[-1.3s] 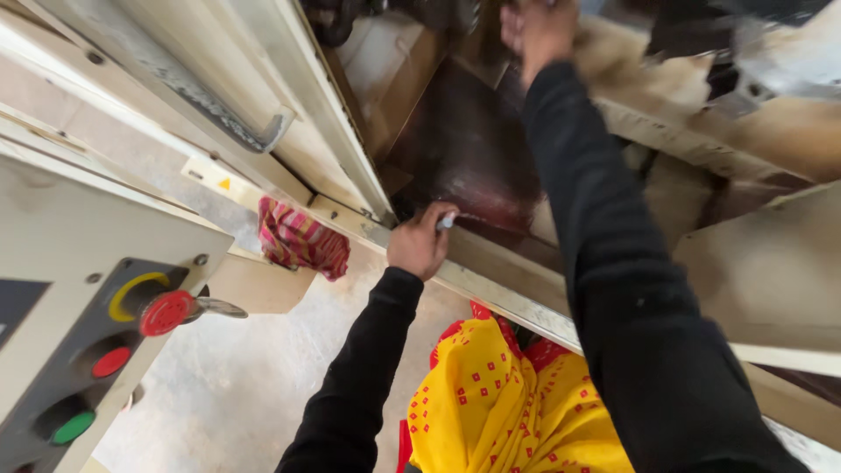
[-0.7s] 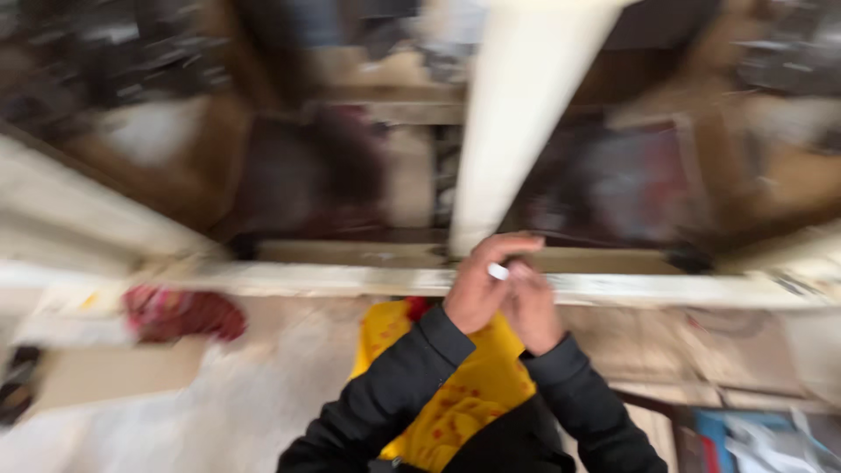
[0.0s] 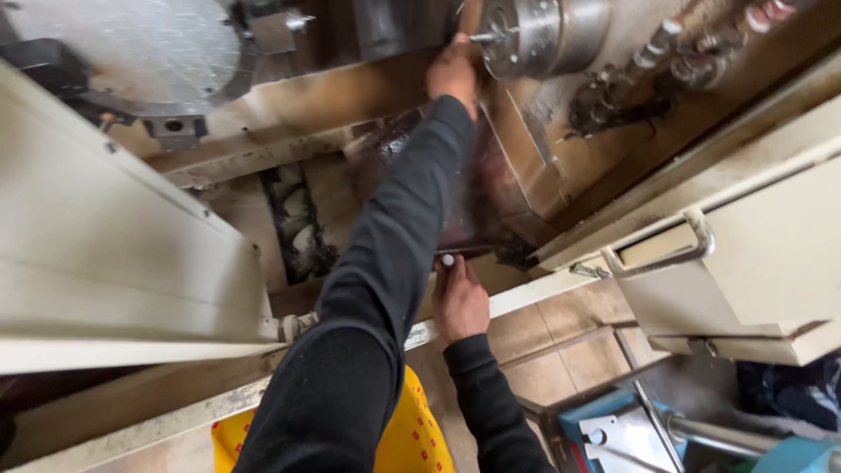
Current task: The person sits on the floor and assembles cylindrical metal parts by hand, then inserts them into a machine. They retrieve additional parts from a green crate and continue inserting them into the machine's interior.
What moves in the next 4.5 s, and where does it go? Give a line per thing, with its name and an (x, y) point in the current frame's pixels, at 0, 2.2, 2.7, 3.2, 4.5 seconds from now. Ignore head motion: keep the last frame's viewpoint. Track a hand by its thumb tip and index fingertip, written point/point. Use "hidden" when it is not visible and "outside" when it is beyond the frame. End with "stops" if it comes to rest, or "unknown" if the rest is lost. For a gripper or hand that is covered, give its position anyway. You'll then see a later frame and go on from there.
steel rod: (486, 38) (365, 313) (362, 314) (372, 310) (379, 310)
left hand: (465, 34)/(469, 49) (364, 324)/(362, 308) (360, 324)/(360, 306) (371, 319)/(369, 305) (375, 321)/(375, 307)

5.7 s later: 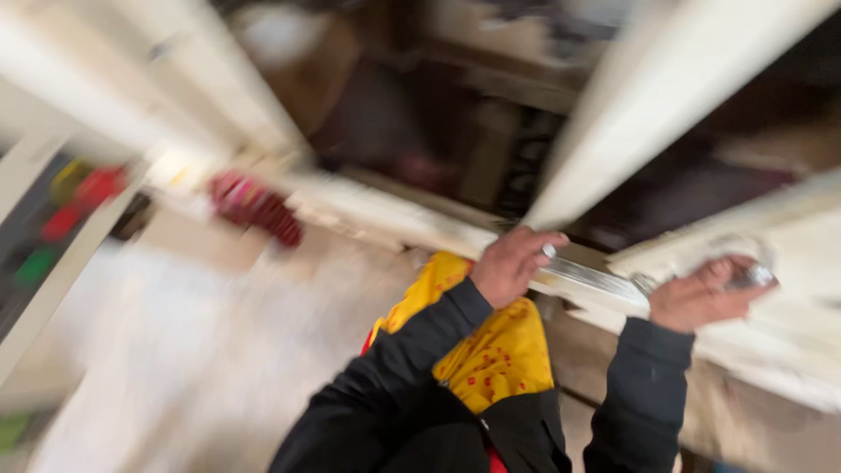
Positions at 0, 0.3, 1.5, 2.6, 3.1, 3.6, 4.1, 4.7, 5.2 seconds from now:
steel rod: (547, 252) (249, 233) hidden (524, 246) (504, 398) (485, 398) (560, 468) (594, 443) outside
cream sliding machine door: (197, 85) (197, 85) hidden (499, 177) (508, 209) stops
cream sliding machine door: (756, 269) (620, 237) (702, 209) (633, 202) stops
left hand: (540, 256)/(554, 238) (263, 224)/(212, 203) unknown
right hand: (728, 266)/(766, 256) (619, 207)/(626, 197) (627, 210)/(647, 190) (560, 319)/(585, 299) outside outside outside outside outside

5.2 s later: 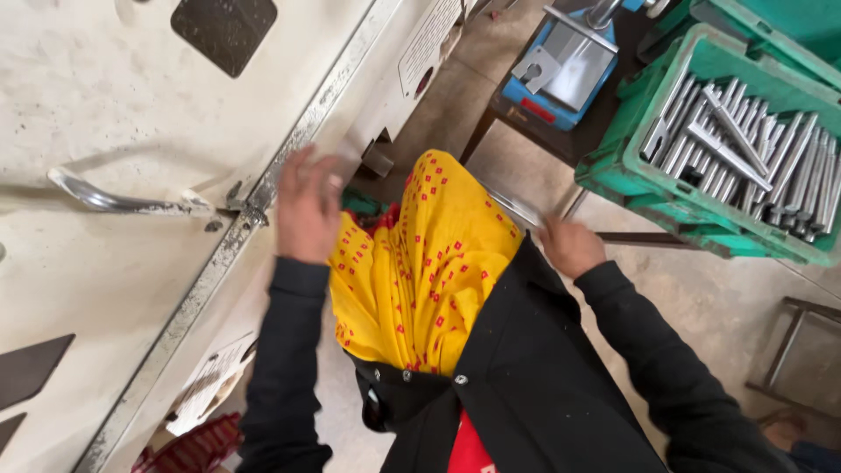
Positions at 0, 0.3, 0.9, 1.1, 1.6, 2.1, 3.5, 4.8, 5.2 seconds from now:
steel rod: (523, 214) (588, 104) (608, 63) (610, 67) (613, 57) (622, 42) (620, 34) (610, 67) (611, 62)
left hand: (340, 180)/(339, 159) (314, 177)/(319, 167) stops
right hand: (539, 227)/(549, 221) (583, 109)/(580, 101) (578, 89)/(592, 77) (577, 89)/(592, 81) (579, 81)/(598, 70) (588, 63)/(606, 53) (588, 51)/(605, 46) (578, 87)/(589, 85) (579, 85)/(592, 81)

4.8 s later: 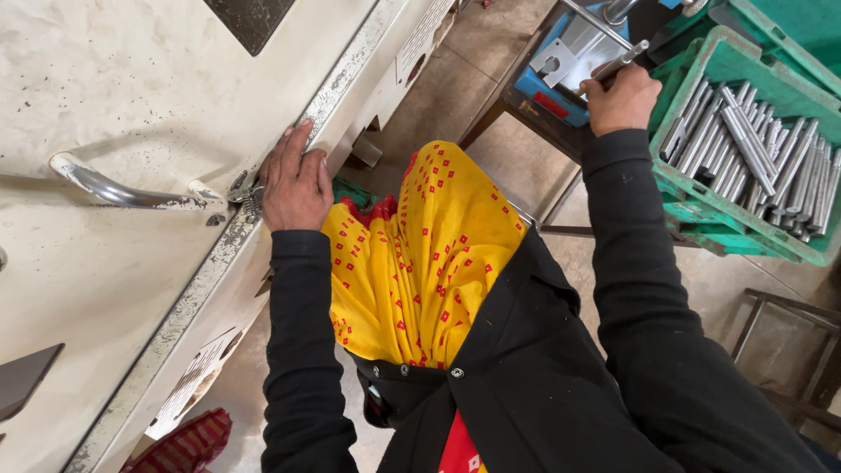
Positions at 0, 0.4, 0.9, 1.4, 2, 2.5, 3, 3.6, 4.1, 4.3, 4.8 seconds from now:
steel rod: (618, 63) (619, 58) (631, 38) (628, 34) (627, 32) (630, 28) (660, 185) (629, 258) (611, 224) (541, 215) (470, 243)
square notched gauge plate: (553, 63) (553, 63) (553, 63) (553, 63) (553, 63) (553, 63) (553, 63) (542, 60) (510, 171) (484, 210) (445, 252)
left hand: (318, 162)/(322, 159) (318, 162)/(321, 157) (318, 162)/(322, 158) (318, 163)/(321, 158) (318, 162)/(321, 157) (315, 163)/(320, 158) (305, 160)/(311, 154) (526, 65)/(520, 36) (489, 185)/(489, 151) (469, 219)/(463, 198) (421, 229)/(438, 227)
right hand: (584, 82)/(595, 80) (586, 80)/(598, 76) (595, 57)/(601, 58) (595, 52)/(603, 54) (591, 54)/(609, 52) (596, 46)/(610, 39) (639, 178)/(621, 175) (622, 253)/(595, 244) (637, 254)/(580, 197) (575, 247)/(526, 207) (479, 255)/(469, 235)

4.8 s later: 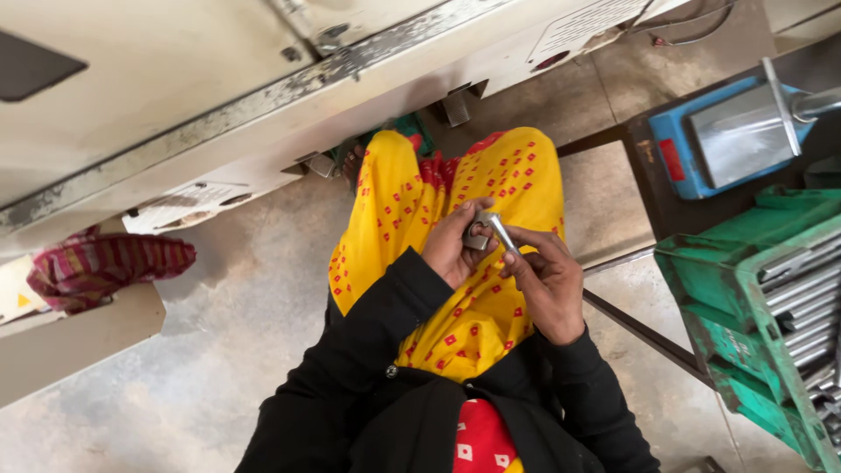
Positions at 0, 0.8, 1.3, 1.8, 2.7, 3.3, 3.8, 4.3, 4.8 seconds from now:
steel rod: (507, 240) (485, 265) (468, 253) (498, 275) (745, 325) (801, 321) (556, 285) (503, 296) (494, 280)
steel rod: outside outside outside outside outside (823, 302) (589, 291) (553, 301) (523, 315)
square notched gauge plate: (478, 234) (469, 239) (461, 250) (478, 250) (496, 259) (495, 266) (513, 275) (504, 281) (496, 284)
left hand: (469, 201)/(485, 209) (457, 208)/(471, 227) (455, 208)/(471, 234) (469, 213)/(483, 233) (490, 219)/(497, 239) (491, 226)/(500, 246) (510, 233)/(523, 260) (498, 238)/(510, 265) (493, 236)/(508, 265)
right hand: (509, 257)/(511, 232) (465, 276)/(488, 273) (477, 265)/(475, 246) (474, 270)/(503, 267) (714, 329)/(738, 317) (782, 331)/(818, 334) (582, 316)/(579, 296) (527, 319)/(526, 311) (507, 300)/(519, 286)

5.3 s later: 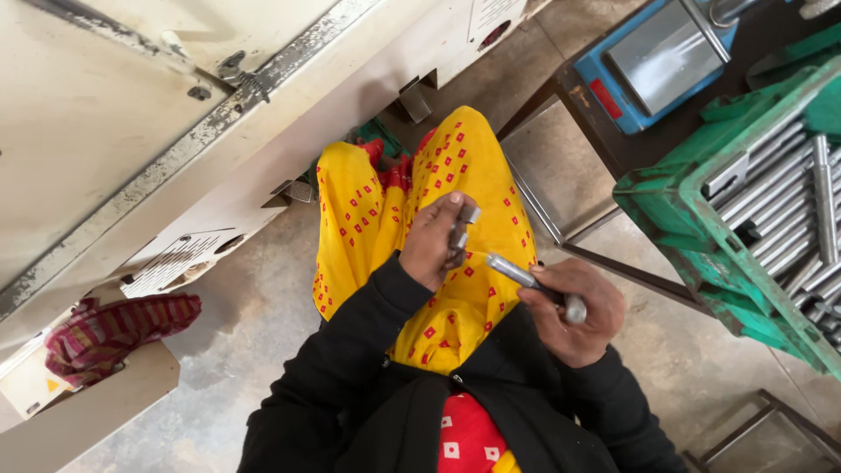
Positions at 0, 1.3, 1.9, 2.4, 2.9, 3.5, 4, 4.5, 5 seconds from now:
steel rod: (520, 276) outside (738, 298) (532, 241) (442, 222) (441, 225) (443, 242) (450, 231) (429, 228)
steel rod: (573, 307) outside (769, 295) (550, 205) (454, 217) (455, 227) (470, 222) (429, 227) (434, 227)
square notched gauge plate: (464, 227) (773, 240) (780, 234) stops
rectangular slotted snap gauge: (725, 176) hidden (654, 200) (476, 211) (433, 231) (436, 241) (432, 246) (422, 233) (427, 243)
left hand: (460, 195)/(477, 216) (755, 217)/(747, 198) (632, 201)/(628, 188) (460, 205)/(477, 183) (425, 209)/(445, 200) (432, 209)/(455, 208) (422, 218)/(450, 220) (413, 210)/(434, 211) (417, 215)/(442, 210)
right hand: (516, 281)/(533, 268) outside/(799, 307) (709, 280)/(703, 260) (525, 224)/(518, 194) (458, 241)/(457, 212) (460, 247)/(463, 220) (459, 251)/(459, 234) (451, 248)/(434, 209) (446, 244)/(451, 218)

